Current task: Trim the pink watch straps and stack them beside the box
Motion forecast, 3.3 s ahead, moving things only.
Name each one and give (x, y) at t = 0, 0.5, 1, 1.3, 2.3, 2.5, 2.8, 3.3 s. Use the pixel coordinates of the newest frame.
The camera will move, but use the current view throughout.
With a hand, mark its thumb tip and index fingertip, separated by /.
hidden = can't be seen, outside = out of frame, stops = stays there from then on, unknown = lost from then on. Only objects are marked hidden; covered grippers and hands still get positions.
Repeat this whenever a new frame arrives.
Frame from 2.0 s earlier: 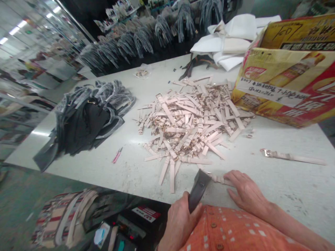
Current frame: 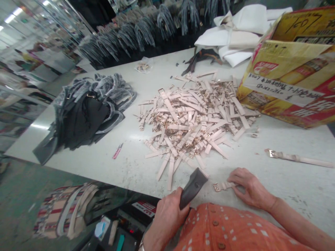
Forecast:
dark gray electric thread trimmer: (192, 188) (199, 190) (198, 202) (205, 205) (203, 199) (209, 199) (201, 192) (215, 196)
pink strap with buckle: (228, 185) (228, 189) (228, 189) (229, 191) (226, 187) (227, 187) (228, 187) (236, 186)
pink strap with buckle: (192, 164) (202, 169) (199, 165) stops
left hand: (187, 204)/(183, 202) (191, 205)/(189, 205) (191, 222)/(189, 219) (196, 226)/(193, 216) (194, 219)/(192, 209) (198, 217)/(198, 205) (196, 207)/(192, 206) (206, 215)/(203, 197)
right hand: (236, 187)/(230, 184) (212, 168)/(204, 169) (220, 164)/(214, 158) (234, 193)/(228, 191) (230, 190)/(223, 187) (229, 190)/(224, 187) (229, 190)/(223, 187) (232, 188)/(227, 186)

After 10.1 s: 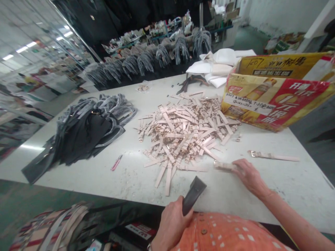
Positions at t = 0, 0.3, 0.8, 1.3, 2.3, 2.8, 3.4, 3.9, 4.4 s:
dark gray electric thread trimmer: (193, 195) (187, 202) (185, 207) (190, 207) (198, 207) (203, 206) (202, 203) stops
pink strap with buckle: (228, 167) (267, 153) (276, 149) stops
pink strap with buckle: (192, 168) (192, 168) (190, 169) (215, 189) (216, 187) (220, 186) (219, 185) stops
left hand: (189, 210)/(184, 209) (185, 219)/(180, 219) (185, 224)/(180, 221) (189, 224)/(184, 222) (194, 230)/(191, 224) (197, 223)/(194, 220) (198, 221)/(194, 216) (200, 219)/(194, 216) (195, 223)/(192, 217)
right hand: (235, 170)/(233, 165) (274, 152)/(274, 145) (195, 171)/(193, 168) (220, 187)/(214, 186) (214, 191)/(213, 194) (212, 186)/(212, 189) (212, 184)/(213, 189) (219, 192)/(210, 187) (218, 189)/(213, 186)

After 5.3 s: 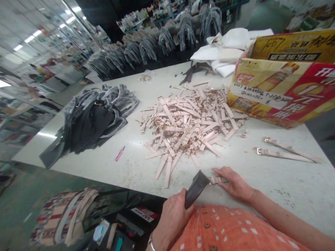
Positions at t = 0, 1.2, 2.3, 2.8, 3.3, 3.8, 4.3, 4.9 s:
dark gray electric thread trimmer: (195, 189) (204, 177) (189, 187) (190, 191) (191, 193) (195, 193) (195, 193) (192, 192)
pink strap with buckle: (220, 180) (221, 178) (260, 160) (285, 155) stops
pink strap with buckle: (211, 148) (211, 148) (211, 148) (215, 157) (218, 167) (222, 178) (216, 177) (214, 175)
left hand: (194, 204)/(189, 203) (201, 190)/(196, 187) (186, 198)/(183, 196) (187, 205)/(184, 204) (189, 209)/(185, 208) (193, 208)/(188, 206) (194, 208)/(188, 209) (191, 206)/(186, 207)
right hand: (219, 183)/(213, 171) (223, 181)/(216, 169) (261, 164)/(259, 154) unknown

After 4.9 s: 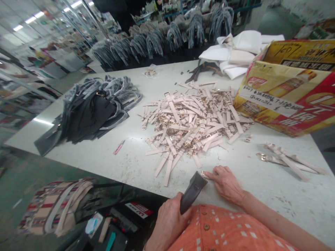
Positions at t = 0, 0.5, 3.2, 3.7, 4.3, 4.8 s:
dark gray electric thread trimmer: (192, 192) (198, 184) hidden hidden (198, 193) (200, 191)
pink strap with buckle: (215, 177) (217, 177) hidden hidden (213, 185) (218, 182)
left hand: (191, 207)/(185, 207) (195, 197)/(189, 193) unknown
right hand: (216, 180)/(205, 175) (218, 180)/(210, 167) unknown

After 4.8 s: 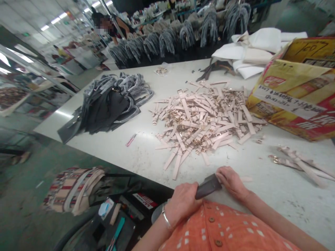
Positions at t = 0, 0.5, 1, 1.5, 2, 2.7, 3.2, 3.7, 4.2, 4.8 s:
dark gray electric thread trimmer: (207, 187) (204, 185) (205, 183) (213, 186) (217, 181) (217, 180) (202, 177) (200, 170) (200, 174) (200, 177)
pink strap with buckle: (227, 179) (224, 179) (225, 178) (227, 179) (228, 176) (228, 176) (224, 175) (221, 176) (222, 175) (230, 173)
left hand: (201, 197)/(197, 194) (197, 195)/(194, 193) (198, 192)/(194, 190) (205, 198)/(200, 191) (211, 192)/(207, 185) (210, 192)/(207, 184) (195, 187)/(191, 184) (197, 180)/(192, 178) (196, 183)/(192, 180) (194, 186)/(192, 181)
right hand: (218, 174)/(219, 178) (226, 181)/(222, 174) (224, 180)/(221, 174) (225, 180)/(220, 172) (229, 177)/(222, 167) (229, 177)/(224, 165) (228, 177)/(223, 169) (228, 177)/(223, 171) (223, 178)/(220, 174) (224, 174)/(221, 170)

